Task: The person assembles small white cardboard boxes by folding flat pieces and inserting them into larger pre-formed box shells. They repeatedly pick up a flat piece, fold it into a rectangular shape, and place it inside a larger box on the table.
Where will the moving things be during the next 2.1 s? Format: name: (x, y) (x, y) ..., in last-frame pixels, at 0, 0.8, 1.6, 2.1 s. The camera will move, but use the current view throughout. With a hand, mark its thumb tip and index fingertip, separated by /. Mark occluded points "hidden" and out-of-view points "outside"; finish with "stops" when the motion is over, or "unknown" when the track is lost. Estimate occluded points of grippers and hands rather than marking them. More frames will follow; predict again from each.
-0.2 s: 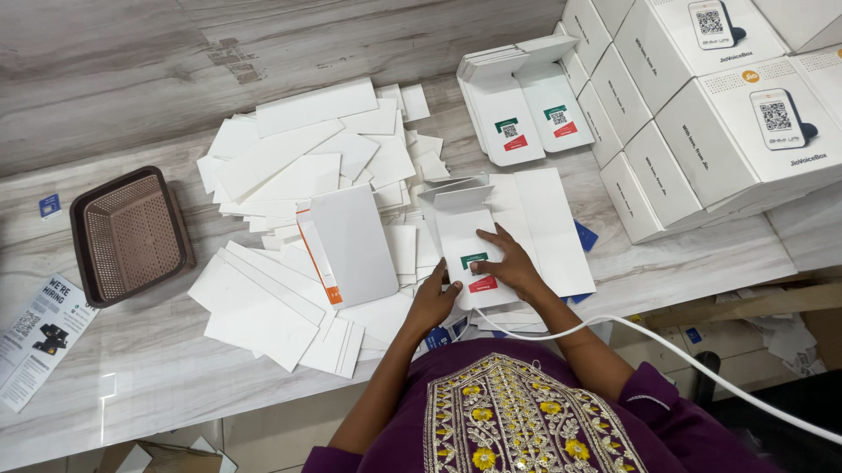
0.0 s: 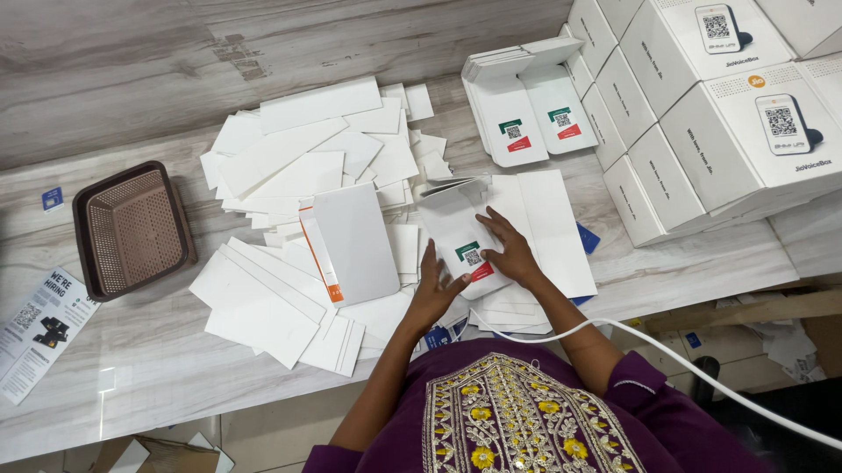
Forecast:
stack of folded white cards with QR sticker: (463, 242) (461, 230) (455, 222) (455, 222)
single folded white card with QR sticker: (357, 243) (359, 240) (374, 198) (481, 242)
left hand: (469, 277)/(435, 245) (374, 265)/(329, 259) (366, 251)/(362, 239) (490, 318)/(484, 281)
right hand: (480, 257)/(476, 215) (468, 299)/(460, 246) (448, 278)/(453, 235) (490, 255)/(486, 249)

